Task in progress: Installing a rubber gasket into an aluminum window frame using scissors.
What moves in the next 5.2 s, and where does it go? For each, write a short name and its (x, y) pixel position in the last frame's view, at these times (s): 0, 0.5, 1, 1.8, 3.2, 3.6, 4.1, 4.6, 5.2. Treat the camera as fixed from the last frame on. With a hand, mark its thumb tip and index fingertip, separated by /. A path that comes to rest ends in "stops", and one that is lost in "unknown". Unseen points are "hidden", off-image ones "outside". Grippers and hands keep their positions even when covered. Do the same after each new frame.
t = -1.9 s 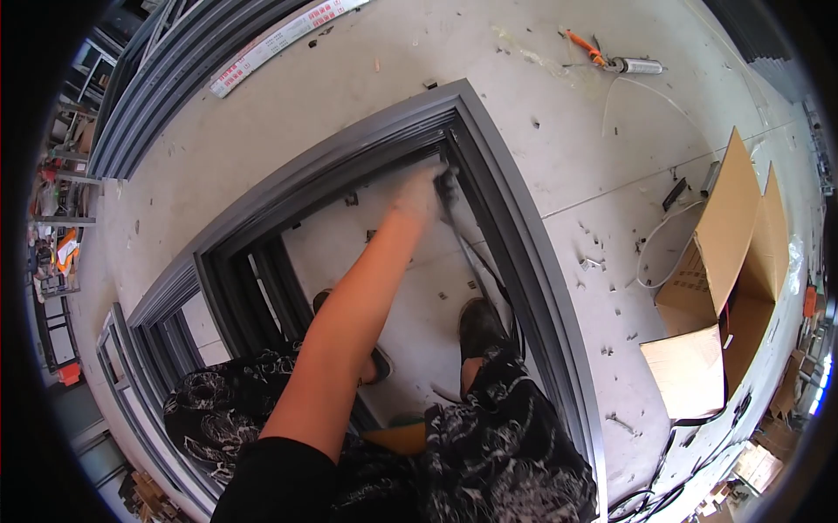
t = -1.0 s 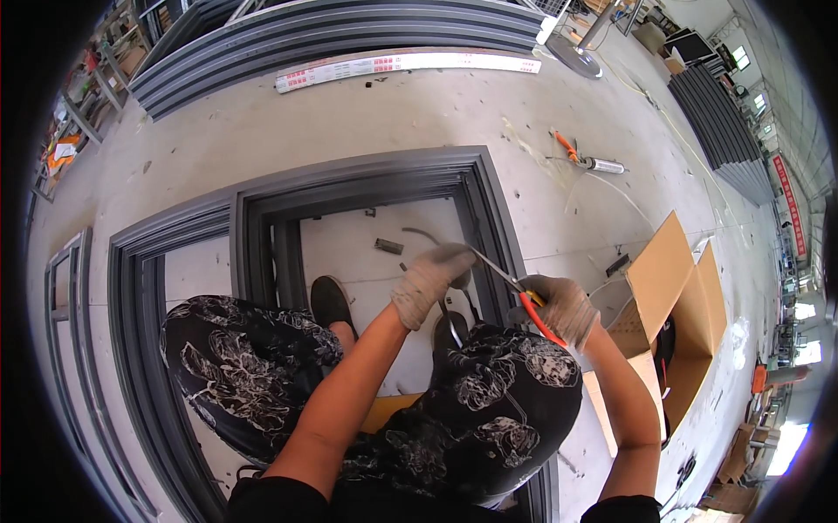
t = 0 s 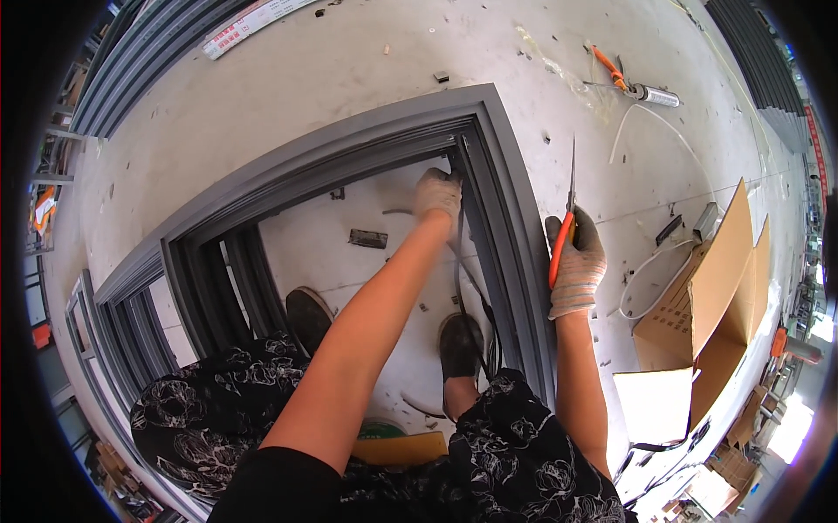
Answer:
long black rubber gasket: (458, 268) (469, 275) (480, 280) (483, 289) (481, 317) (483, 332) (488, 332) (490, 343) (490, 353)
left hand: (450, 195)/(447, 186) (445, 194)/(448, 191) (448, 198)/(450, 194) (459, 205)/(450, 209) (467, 255)/(471, 262) (473, 284)/(468, 286) (484, 293)/(481, 297) (485, 320)/(482, 312) (490, 336)/(491, 330)
right hand: (554, 222)/(572, 212) (553, 224)/(571, 214) (554, 223)/(572, 213) (549, 218)/(567, 209) (550, 220)/(565, 208) (549, 216)/(563, 205) (548, 216)/(564, 207) (550, 216)/(564, 205) (548, 212)/(559, 200)

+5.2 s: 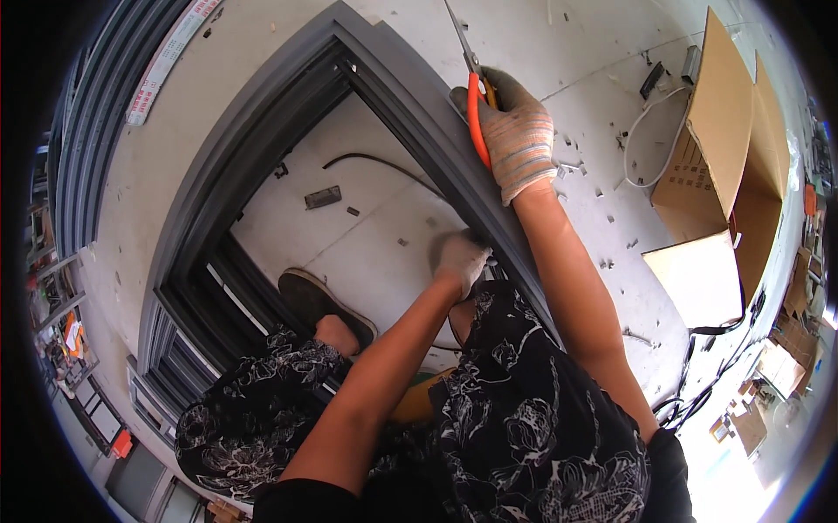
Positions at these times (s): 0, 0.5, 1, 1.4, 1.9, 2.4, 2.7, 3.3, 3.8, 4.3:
orange-handled scissors: (474, 78) (594, 297) (513, 375) stops
left hand: (489, 250)/(489, 243) (471, 225)/(478, 229) (242, 208)/(264, 195) (123, 408)/(133, 375) (146, 401)/(156, 363) (161, 431)/(167, 396) (177, 435)/(184, 408) (183, 438)/(185, 406) (180, 436)/(185, 411) (185, 442)/(188, 414)
right hand: (461, 91)/(479, 75) (539, 232)/(572, 197) (505, 370)/(512, 358) (516, 312)/(519, 302) (507, 302)/(509, 290) (520, 316)/(523, 310) (525, 320)/(528, 316) (512, 300)/(513, 294) (508, 297)/(514, 284) (483, 269)/(484, 239)

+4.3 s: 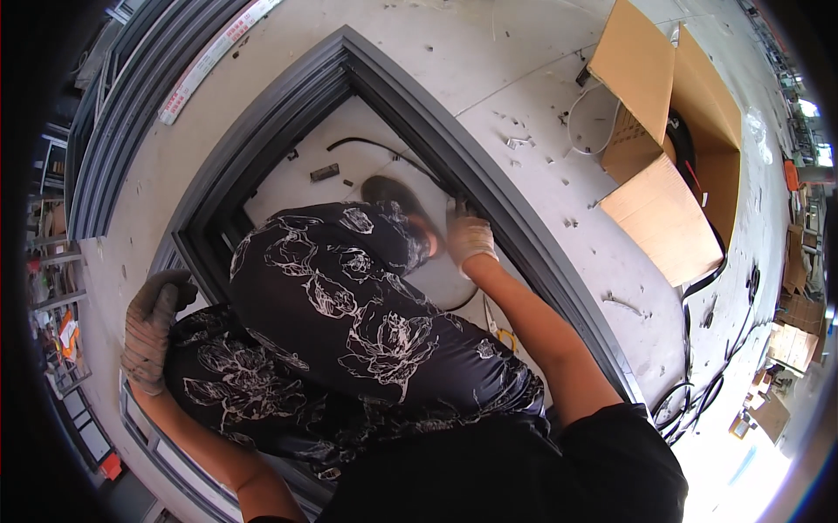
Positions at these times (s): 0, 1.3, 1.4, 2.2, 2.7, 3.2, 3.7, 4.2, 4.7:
right hand: (456, 227)/(455, 205) (452, 214)/(455, 199) (459, 222)/(460, 208) (459, 211)/(464, 195) (460, 220)/(463, 216) (449, 232)/(450, 220) (450, 247)/(453, 229) (463, 218)/(462, 217) (455, 245)/(463, 233)

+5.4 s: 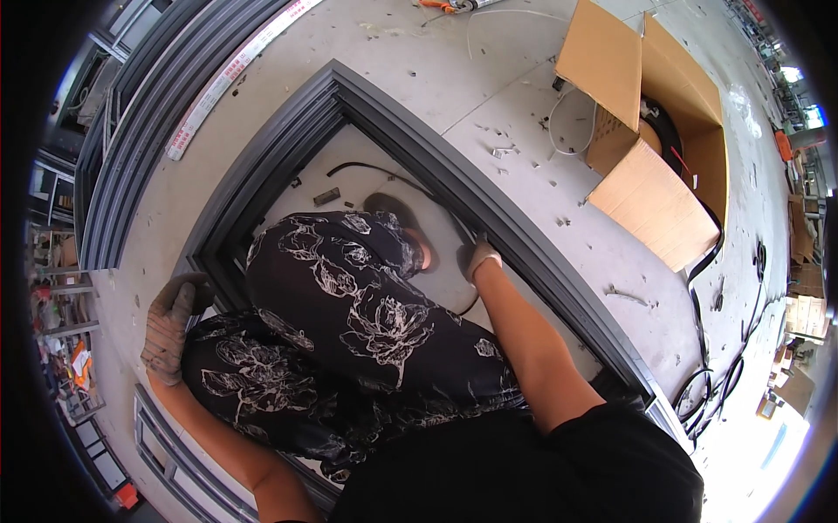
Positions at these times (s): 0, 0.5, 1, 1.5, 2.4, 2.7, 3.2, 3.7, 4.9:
right hand: (470, 264)/(472, 250) (470, 260)/(474, 253) (483, 271)/(482, 258) (478, 267)/(483, 257) (485, 264)/(495, 255) (478, 267)/(483, 258) (479, 270)/(480, 261) (489, 274)/(491, 272) (490, 277)/(498, 268)

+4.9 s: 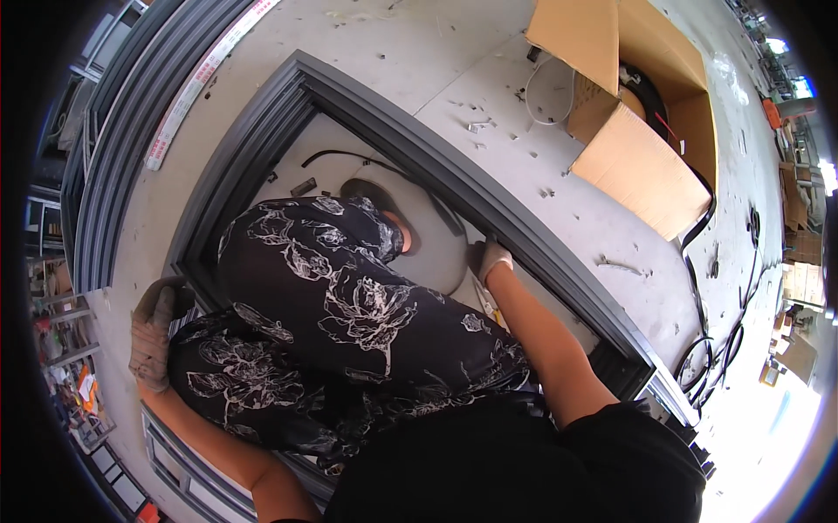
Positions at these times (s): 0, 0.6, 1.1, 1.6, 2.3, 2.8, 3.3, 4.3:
right hand: (474, 257)/(481, 247) (485, 254)/(485, 253) (488, 260)/(493, 264) (492, 261)/(492, 263) (501, 272)/(503, 272) (539, 293)/(541, 291) (476, 253)/(482, 249) (507, 282)/(508, 263)

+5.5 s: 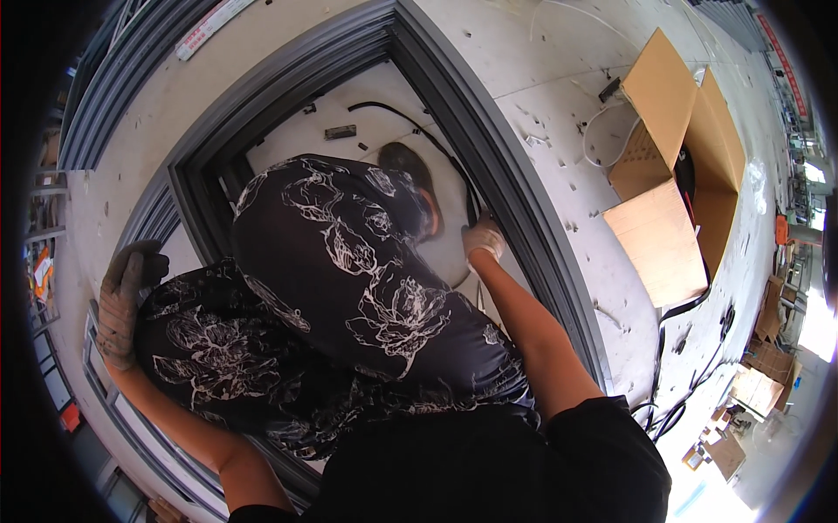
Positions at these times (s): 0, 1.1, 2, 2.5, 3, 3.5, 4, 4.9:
curved black rubber offcut: (429, 136) (429, 136) (429, 136) (468, 210) (543, 259) (542, 159) hidden hidden
thin dark rubber offcut: (471, 255) (482, 132) (441, 187) (456, 235) (554, 315) (556, 259) hidden hidden
dark rubber strip: hidden hidden hidden hidden hidden (240, 404) (240, 404) (184, 376)
left hand: (135, 255)/(152, 250) (142, 258)/(158, 250) (140, 254)/(157, 250) (136, 252)/(151, 246) (125, 247)/(134, 243) (210, 342)/(207, 337) (277, 364)/(285, 362) (220, 376)/(227, 369)
right hand: (470, 226)/(486, 214) (487, 108)/(485, 108) (450, 193)/(447, 188) (482, 267)/(481, 265) (573, 280)/(570, 272) (571, 209)/(568, 199) (566, 178)/(555, 169) (442, 140)/(427, 128)

